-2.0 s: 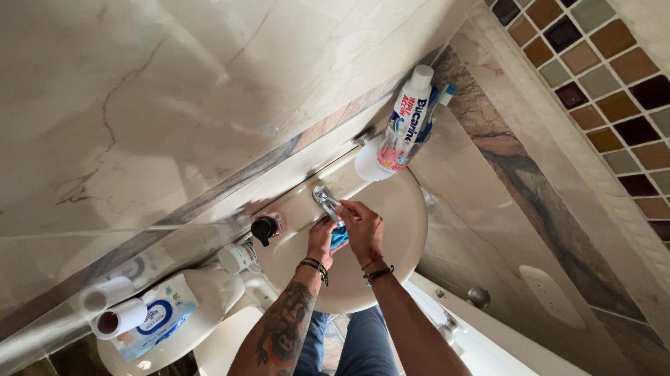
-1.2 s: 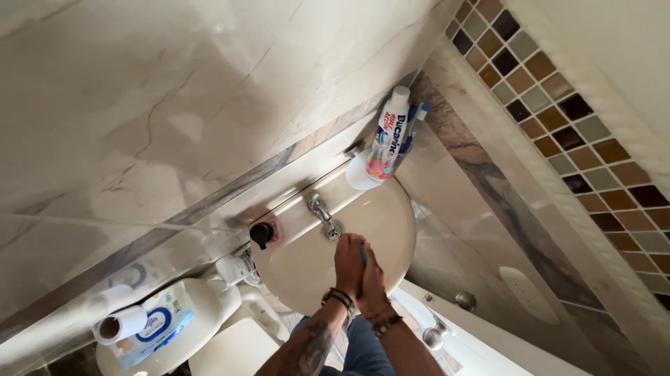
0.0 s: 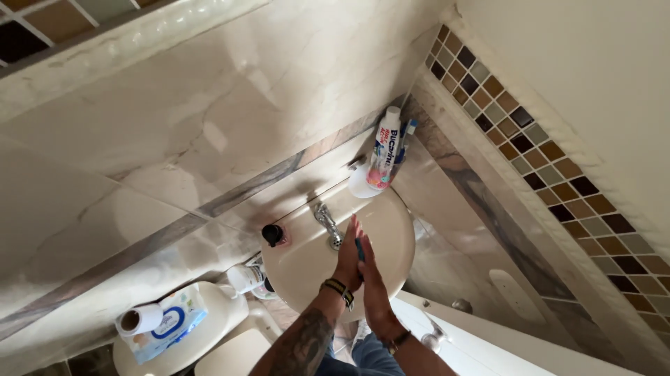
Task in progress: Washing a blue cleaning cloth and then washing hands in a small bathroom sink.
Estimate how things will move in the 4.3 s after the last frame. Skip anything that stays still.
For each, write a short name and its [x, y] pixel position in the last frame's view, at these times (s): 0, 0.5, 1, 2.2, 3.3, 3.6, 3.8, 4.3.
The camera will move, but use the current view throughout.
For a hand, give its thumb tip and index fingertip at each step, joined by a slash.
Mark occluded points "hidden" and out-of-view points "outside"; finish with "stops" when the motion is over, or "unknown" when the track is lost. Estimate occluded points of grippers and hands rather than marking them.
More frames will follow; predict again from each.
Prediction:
blue cleaning cloth: [360, 250] [352, 243] [360, 247] [352, 233] [380, 211] [374, 218] [386, 209] [379, 209]
left hand: [351, 223]/[358, 222] [350, 232]/[362, 225] [355, 238]/[364, 228] [350, 225]/[360, 212] [346, 201]/[370, 204] [352, 206]/[371, 218] [350, 206]/[371, 208] [365, 206]/[365, 193]
right hand: [365, 254]/[363, 235] [360, 250]/[360, 228] [370, 242]/[367, 224] [363, 238]/[361, 213] [364, 197]/[362, 200] [377, 191]/[369, 215] [373, 188]/[367, 213] [364, 195]/[362, 208]

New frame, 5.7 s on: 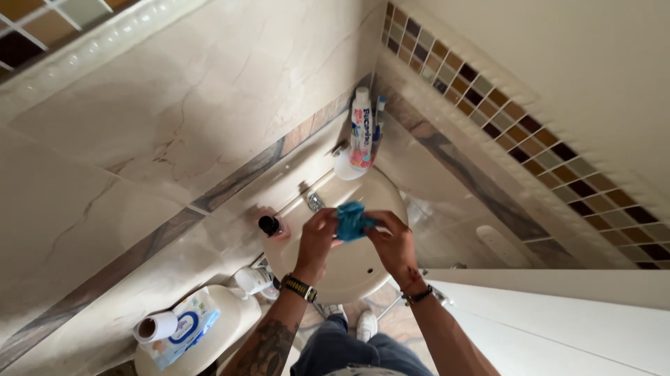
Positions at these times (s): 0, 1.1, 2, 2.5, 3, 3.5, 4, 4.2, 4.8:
blue cleaning cloth: [352, 221] [367, 227] [323, 192] [340, 173] [314, 179] [336, 189] [323, 152] [316, 167] [283, 187]
left hand: [337, 215]/[342, 213] [333, 220]/[332, 211] [359, 182]/[348, 169] [287, 149]/[281, 147] [336, 165]/[324, 135] [266, 179]/[245, 163] [274, 79]/[271, 99] [268, 70]/[264, 98] [339, 140]/[325, 120]
right hand: [365, 229]/[368, 210] [420, 211]/[410, 200] [355, 199]/[354, 164] [405, 162]/[393, 154] [367, 155]/[358, 148] [416, 150]/[405, 152] [418, 168]/[408, 167] [417, 165]/[408, 171] [336, 159]/[330, 131]

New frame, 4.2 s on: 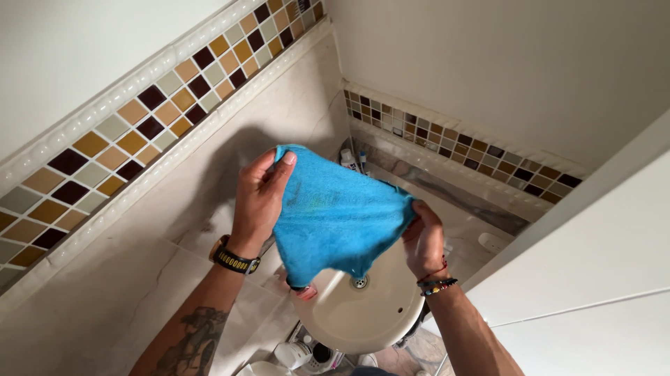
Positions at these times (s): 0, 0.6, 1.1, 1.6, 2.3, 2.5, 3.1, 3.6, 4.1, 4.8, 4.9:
blue cleaning cloth: [337, 217] [316, 232] [348, 235] [345, 231] [335, 221] [332, 226] [338, 210] [374, 238] [338, 224] [323, 222] [307, 242]
left hand: [293, 155]/[292, 174] [348, 188]/[336, 178] [321, 261]/[287, 250] [279, 236]/[259, 236] [272, 164]/[263, 182] [289, 171]/[277, 194] [329, 184]/[325, 187] [336, 237]/[332, 243] [299, 184]/[290, 184] [302, 179]/[305, 170] [326, 198]/[328, 191]
right hand: [420, 201]/[414, 207] [351, 205]/[342, 187] [410, 173]/[397, 181] [426, 178]/[414, 174] [434, 190]/[424, 194] [409, 196]/[401, 196] [360, 227]/[359, 212] [415, 193]/[386, 190] [407, 188]/[397, 200] [385, 208]/[384, 198] [366, 223]/[368, 188]

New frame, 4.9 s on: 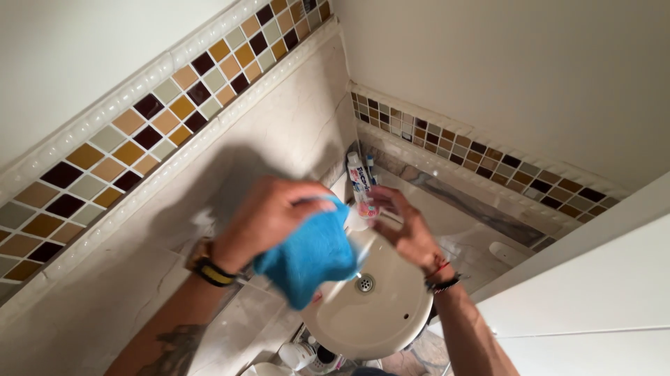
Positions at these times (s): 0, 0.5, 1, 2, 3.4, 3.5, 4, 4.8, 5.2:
blue cleaning cloth: [309, 251] [367, 233] [349, 229] [395, 279] [370, 287] [369, 289] [371, 288] [364, 289] [362, 294]
left hand: [328, 206]/[331, 198] [327, 243]/[305, 234] [318, 186]/[312, 185] [345, 276]/[343, 264] [356, 285]/[362, 285] [357, 281]/[361, 279] [359, 288]/[362, 290] [358, 283]/[366, 282] [359, 287]/[368, 286]
right hand: [369, 230]/[371, 194] [394, 202]/[390, 211] [395, 210]/[381, 215] [409, 270]/[405, 266] [380, 274]/[371, 277] [378, 277]/[371, 280] [377, 284]/[373, 281] [367, 287]/[362, 283] [368, 288]/[363, 284]

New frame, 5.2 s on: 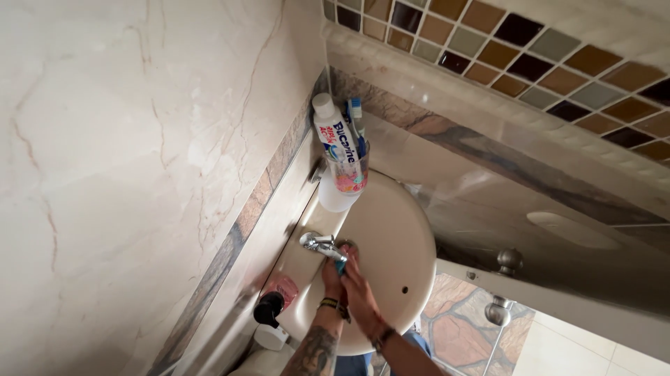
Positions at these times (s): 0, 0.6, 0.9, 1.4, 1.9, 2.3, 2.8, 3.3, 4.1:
blue cleaning cloth: [341, 265] [362, 263] [359, 266] [356, 263] [369, 274] [367, 275] [369, 280] [365, 288] [406, 280]
left hand: [336, 252]/[347, 248] [354, 258]/[363, 247] [353, 253]/[361, 238] [351, 261]/[362, 245] [361, 266]/[364, 248] [360, 267]/[368, 252] [360, 262]/[368, 243] [355, 258]/[357, 236] [395, 263]/[370, 219]
right hand: [348, 265]/[341, 257] [364, 260]/[362, 244] [363, 276]/[364, 250] [364, 258]/[357, 237] [374, 264]/[363, 246] [376, 273]/[369, 251] [378, 288]/[374, 259] [375, 297]/[369, 264] [398, 268]/[387, 260]

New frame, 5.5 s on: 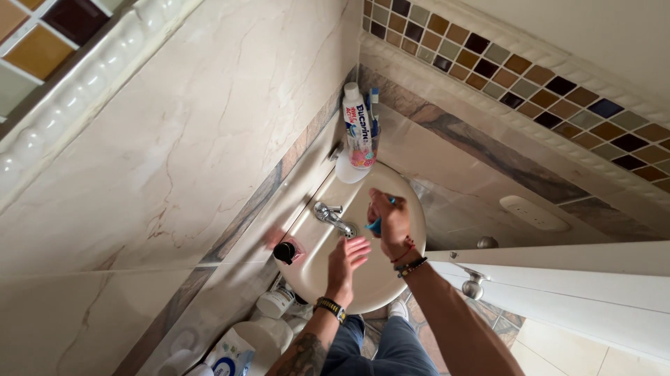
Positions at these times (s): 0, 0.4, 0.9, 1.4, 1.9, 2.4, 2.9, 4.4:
blue cleaning cloth: [379, 219] [352, 254] [373, 246] [394, 205] [396, 198] [386, 208] [379, 216] [354, 239]
left hand: [340, 237]/[362, 239] [334, 230]/[357, 228] [344, 213]/[357, 199] [334, 222]/[366, 221] [342, 229]/[371, 235] [344, 234]/[366, 243] [353, 250]/[355, 246] [346, 231]/[350, 231]
right hand: [372, 191]/[381, 215] [347, 244]/[340, 230] [363, 236]/[360, 223] [378, 192]/[370, 194] [383, 178]/[385, 207] [383, 180]/[391, 204] [382, 192]/[379, 209] [363, 239]/[355, 219]

